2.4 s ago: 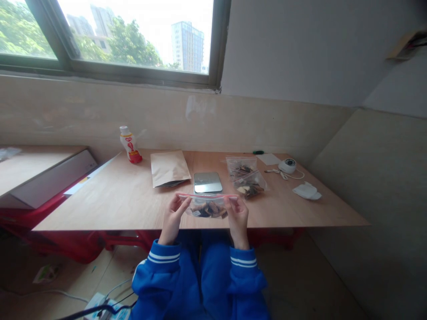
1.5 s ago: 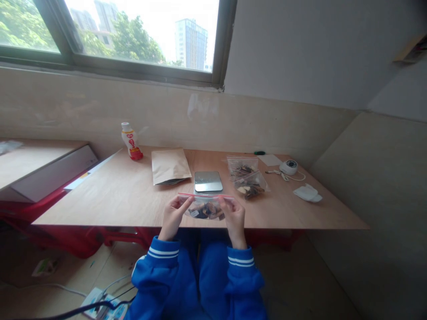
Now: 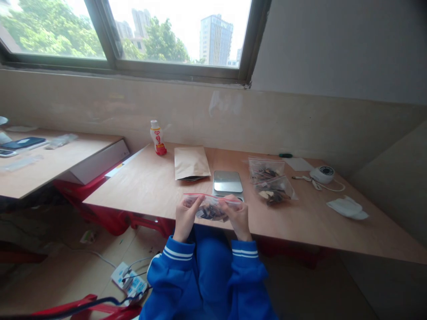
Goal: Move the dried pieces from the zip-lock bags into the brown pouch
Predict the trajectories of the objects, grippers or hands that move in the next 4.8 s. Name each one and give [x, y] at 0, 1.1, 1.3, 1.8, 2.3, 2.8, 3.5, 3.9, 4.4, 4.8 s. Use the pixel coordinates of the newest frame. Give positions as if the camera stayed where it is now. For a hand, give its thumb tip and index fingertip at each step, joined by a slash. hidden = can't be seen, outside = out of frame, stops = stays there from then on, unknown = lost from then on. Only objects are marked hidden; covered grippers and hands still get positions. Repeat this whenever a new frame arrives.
clear zip-lock bag: [212, 208] [210, 205] [208, 206] [210, 206] [207, 208] [207, 207] [206, 206] [209, 206] [214, 206] [225, 200]
left hand: [205, 196]/[205, 198] [207, 197]/[207, 199] [205, 197]/[206, 198] [207, 197]/[207, 199] [206, 199]/[206, 197] [207, 199]/[206, 199] [203, 194]/[203, 196] [192, 191]/[202, 200] [192, 186]/[204, 196] [202, 184]/[216, 185]
right hand: [219, 200]/[220, 204] [214, 196]/[214, 201] [212, 197]/[212, 197] [214, 196]/[216, 200] [208, 200]/[209, 200] [209, 199]/[210, 201] [209, 197]/[208, 197] [216, 195]/[215, 200] [237, 198]/[222, 197] [240, 202]/[240, 198]

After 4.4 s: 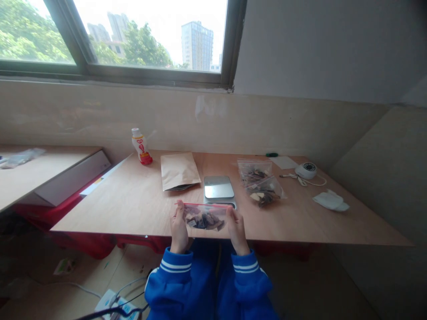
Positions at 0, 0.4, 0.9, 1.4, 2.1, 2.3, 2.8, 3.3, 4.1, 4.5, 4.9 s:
clear zip-lock bag: [206, 218] [217, 209] [270, 210] [262, 211] [262, 214] [261, 214] [262, 214] [265, 210] [269, 214] [265, 202] [212, 199]
brown paper pouch with red label: [179, 172] [179, 172] [179, 172] [179, 172] [181, 170] [185, 165] [187, 163] [189, 163] [193, 164] stops
left hand: [180, 199]/[194, 208] [191, 195]/[207, 194] [180, 196]/[189, 197] [177, 200]/[184, 201] [170, 190]/[167, 185] [168, 179]/[169, 176] [178, 178]/[180, 172] [172, 152]/[170, 151] [177, 167]/[166, 163] unknown
right hand: [228, 207]/[213, 206] [232, 209]/[232, 205] [278, 212]/[301, 213] [260, 212]/[264, 204] [262, 213]/[263, 205] [262, 213]/[263, 205] [262, 213]/[263, 206] [274, 211]/[282, 203] [277, 211]/[294, 210] [273, 204]/[287, 198] [216, 207]/[218, 199]

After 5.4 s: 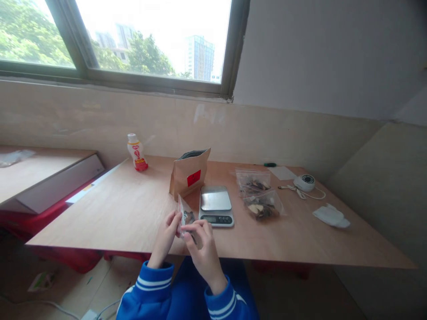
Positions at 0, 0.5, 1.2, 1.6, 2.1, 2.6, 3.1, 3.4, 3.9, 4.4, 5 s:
clear zip-lock bag: [187, 219] [182, 219] [182, 223] [183, 223] [185, 223] [186, 224] [185, 225] [196, 218] [186, 212] [173, 204] [172, 205]
left hand: [184, 212]/[181, 222] [185, 218]/[186, 227] [186, 222]/[183, 234] [186, 222]/[183, 233] [186, 222]/[186, 233] [188, 223]/[185, 235] [188, 223]/[184, 234] [187, 226]/[181, 239] [177, 208]/[189, 202] [168, 200]/[176, 197] [170, 204]/[175, 197]
right hand: [187, 233]/[182, 230] [186, 229]/[186, 224] [182, 227]/[184, 233] [183, 227]/[187, 232] [187, 223]/[191, 230] [189, 224]/[190, 231] [188, 225]/[190, 230] [213, 212]/[215, 215] [202, 195]/[206, 196] [179, 203]/[169, 203] [170, 211]/[168, 207]

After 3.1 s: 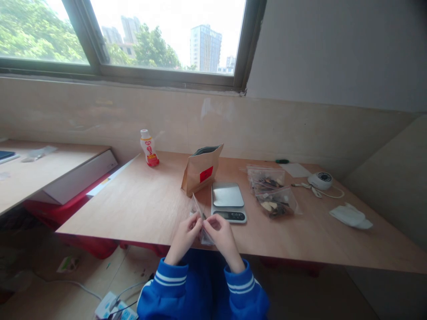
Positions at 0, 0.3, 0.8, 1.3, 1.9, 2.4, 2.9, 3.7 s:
clear zip-lock bag: [200, 220] [211, 214] [201, 208] [186, 199] [185, 199] [186, 200] [191, 199] [186, 202]
handful of dried pieces: hidden hidden hidden hidden hidden [190, 194] [200, 168] hidden
left hand: [203, 218]/[199, 229] [202, 221]/[197, 233] [192, 203]/[203, 197] [182, 195]/[189, 192] [183, 199]/[188, 192] [179, 195]/[191, 192] [179, 195]/[190, 192] [175, 199]/[182, 196]
right hand: [203, 220]/[205, 225] [228, 208]/[229, 211] [217, 191]/[221, 192] [193, 198]/[184, 198] [184, 205]/[182, 202] [191, 199]/[186, 196] [200, 170]/[199, 164] [207, 152]/[203, 145]

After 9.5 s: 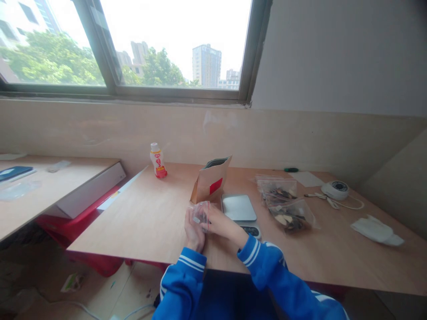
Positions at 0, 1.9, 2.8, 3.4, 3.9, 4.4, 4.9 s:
handful of dried pieces: hidden [202, 217] [215, 161] hidden hidden hidden hidden
left hand: [188, 209]/[200, 204] [188, 208]/[195, 205] [189, 212]/[192, 201] [190, 210]/[193, 200] stops
right hand: [200, 224]/[196, 218] [202, 225]/[202, 223] [215, 164]/[211, 163] [217, 161]/[213, 154] [223, 171]/[217, 173] [202, 228]/[197, 224] [201, 222]/[201, 223]

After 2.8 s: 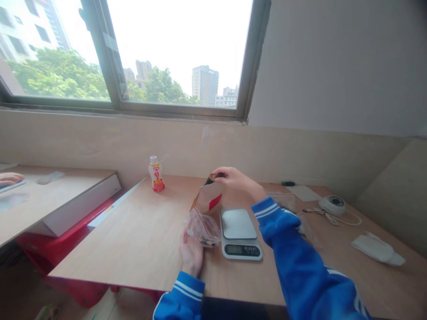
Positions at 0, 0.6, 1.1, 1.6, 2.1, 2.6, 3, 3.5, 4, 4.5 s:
clear zip-lock bag: [202, 228] [203, 229] [202, 226] [199, 231] [199, 231] [202, 229] [203, 225] [203, 226] [201, 232] [198, 238]
right hand: [215, 179]/[211, 177] [217, 176]/[213, 169] [223, 187]/[217, 188] [201, 247]/[196, 242] [200, 240]/[200, 241] [201, 238]/[202, 240] [218, 187]/[216, 185] [215, 181]/[209, 176] [213, 239]/[211, 244] [208, 242]/[204, 239]

